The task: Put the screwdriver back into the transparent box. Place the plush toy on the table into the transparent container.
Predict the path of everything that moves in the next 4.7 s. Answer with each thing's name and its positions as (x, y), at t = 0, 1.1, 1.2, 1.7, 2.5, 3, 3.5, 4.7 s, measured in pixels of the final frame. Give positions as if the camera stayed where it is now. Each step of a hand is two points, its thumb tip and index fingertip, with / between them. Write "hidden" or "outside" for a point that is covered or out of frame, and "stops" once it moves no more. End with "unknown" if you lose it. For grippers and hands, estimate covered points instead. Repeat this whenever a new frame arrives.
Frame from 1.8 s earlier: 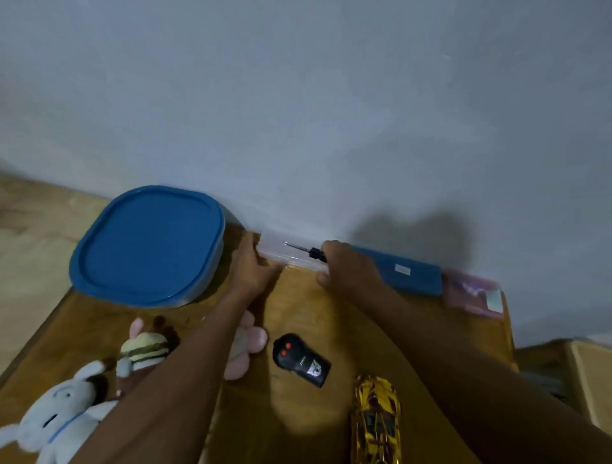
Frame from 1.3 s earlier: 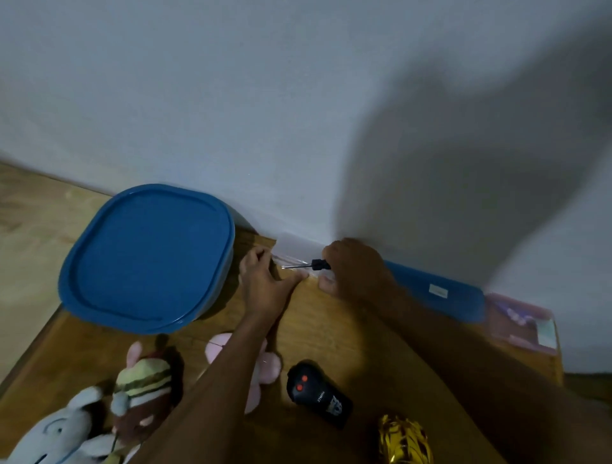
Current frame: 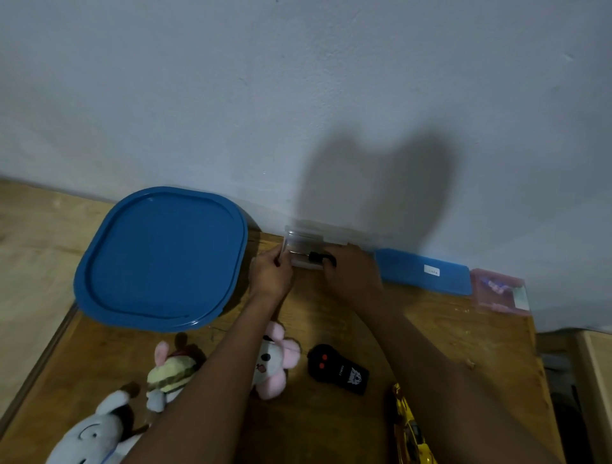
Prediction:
long transparent hinged box: (316, 247) (332, 262) stops
blue container lid: (162, 258) (162, 258) (162, 258) (162, 258) (164, 256) (138, 253) (235, 302) (306, 334)
left hand: (286, 249)/(290, 244) (299, 255)/(287, 242) (294, 284)/(291, 271) (279, 387)/(283, 370) (158, 337)/(113, 297) (151, 328)/(113, 297) (136, 310)/(146, 302) (184, 378)/(162, 352)
right hand: (327, 257)/(322, 254) (329, 302)/(336, 284) (323, 346)/(332, 323) (312, 418)/(314, 386) (198, 319)/(169, 290) (166, 310)/(163, 291) (278, 379)/(276, 331) (311, 406)/(320, 366)

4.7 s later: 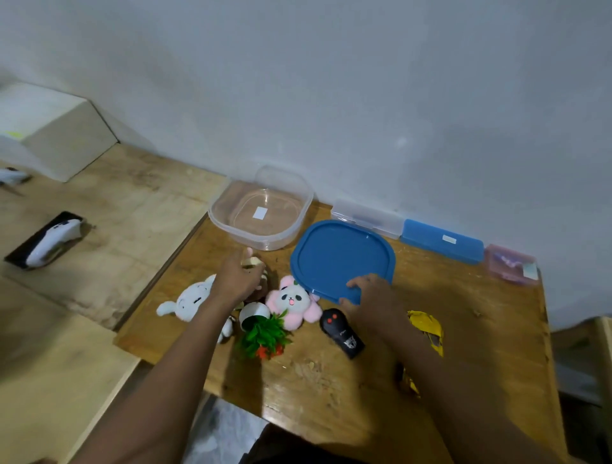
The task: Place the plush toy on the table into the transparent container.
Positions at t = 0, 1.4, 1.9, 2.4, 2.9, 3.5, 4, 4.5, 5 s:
white dog plush: (199, 303) (195, 303) (191, 293) (195, 289) (208, 215) (244, 219) stops
brown plush with burger hat: (256, 277) (256, 277) (251, 281) (248, 282) (245, 178) (267, 188) stops
pink flower plush: (294, 302) (286, 301) (265, 311) (282, 309) (325, 192) (292, 177) (277, 206) (283, 206) (283, 206)
small artificial plant in white pot: (262, 331) (262, 331) (238, 336) (260, 334) (290, 205) (279, 190) (260, 211) stops
black remote control: (341, 333) (341, 333) (341, 333) (341, 333) (341, 333) (341, 333) (341, 333) (341, 333) (353, 343)
left hand: (262, 263)/(249, 250) (221, 290)/(225, 284) (257, 279)/(234, 294) (250, 283)/(223, 280) (228, 168)/(238, 184) (238, 184)/(229, 174) (222, 202)/(224, 192) (221, 201)/(217, 194) (223, 222)/(204, 200)
right hand: (341, 300)/(350, 282) (264, 304)/(264, 295) (219, 344)/(250, 308) (242, 336)/(266, 299) (276, 204)/(295, 191) (267, 186)/(288, 171) (264, 204)/(274, 193) (290, 180)/(289, 174) (321, 327)/(341, 307)

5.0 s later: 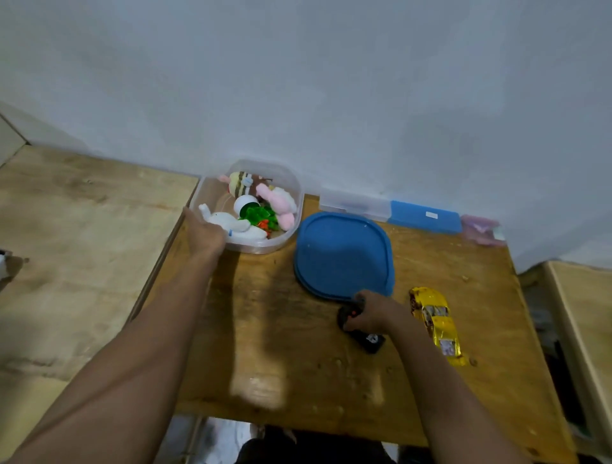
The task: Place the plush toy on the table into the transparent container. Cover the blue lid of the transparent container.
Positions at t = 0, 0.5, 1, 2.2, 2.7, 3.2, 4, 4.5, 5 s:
blue container lid: (344, 256) (344, 256) (344, 256) (344, 256) (344, 256) (344, 256) (344, 256) (354, 254) (262, 195)
black remote control: (361, 328) (344, 302) (279, 165) (267, 179) (269, 188) (272, 188) (282, 188) (282, 188) hidden
left hand: (213, 230)/(183, 208) (211, 226)/(185, 207) (197, 208)/(190, 199) (222, 188)/(228, 189) (225, 191)/(226, 185) (232, 205)/(230, 197) (313, 265)/(300, 263) (299, 257)/(292, 261) (204, 176)/(211, 185)
right hand: (344, 323)/(354, 298) (333, 306)/(336, 291) (276, 171)/(273, 149) (266, 177)/(269, 179) (260, 188)/(270, 190) (269, 186)/(272, 190) (371, 273)/(384, 259) (403, 264)/(397, 264) (309, 197)/(310, 211)

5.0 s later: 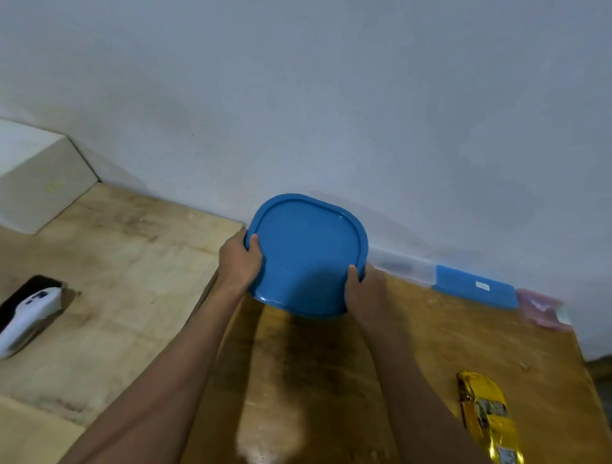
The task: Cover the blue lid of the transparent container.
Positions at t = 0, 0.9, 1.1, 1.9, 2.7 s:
blue container lid: (306, 255) (289, 259) (290, 260) (288, 259) (293, 257)
left hand: (253, 233)/(257, 240) (257, 244)/(256, 213) (264, 230)/(262, 212) (256, 223)/(251, 208) (264, 235)/(247, 223)
right hand: (354, 262)/(352, 273) (331, 251)/(335, 225) (328, 243)/(331, 227) (328, 239)/(342, 223) (339, 256)/(343, 248)

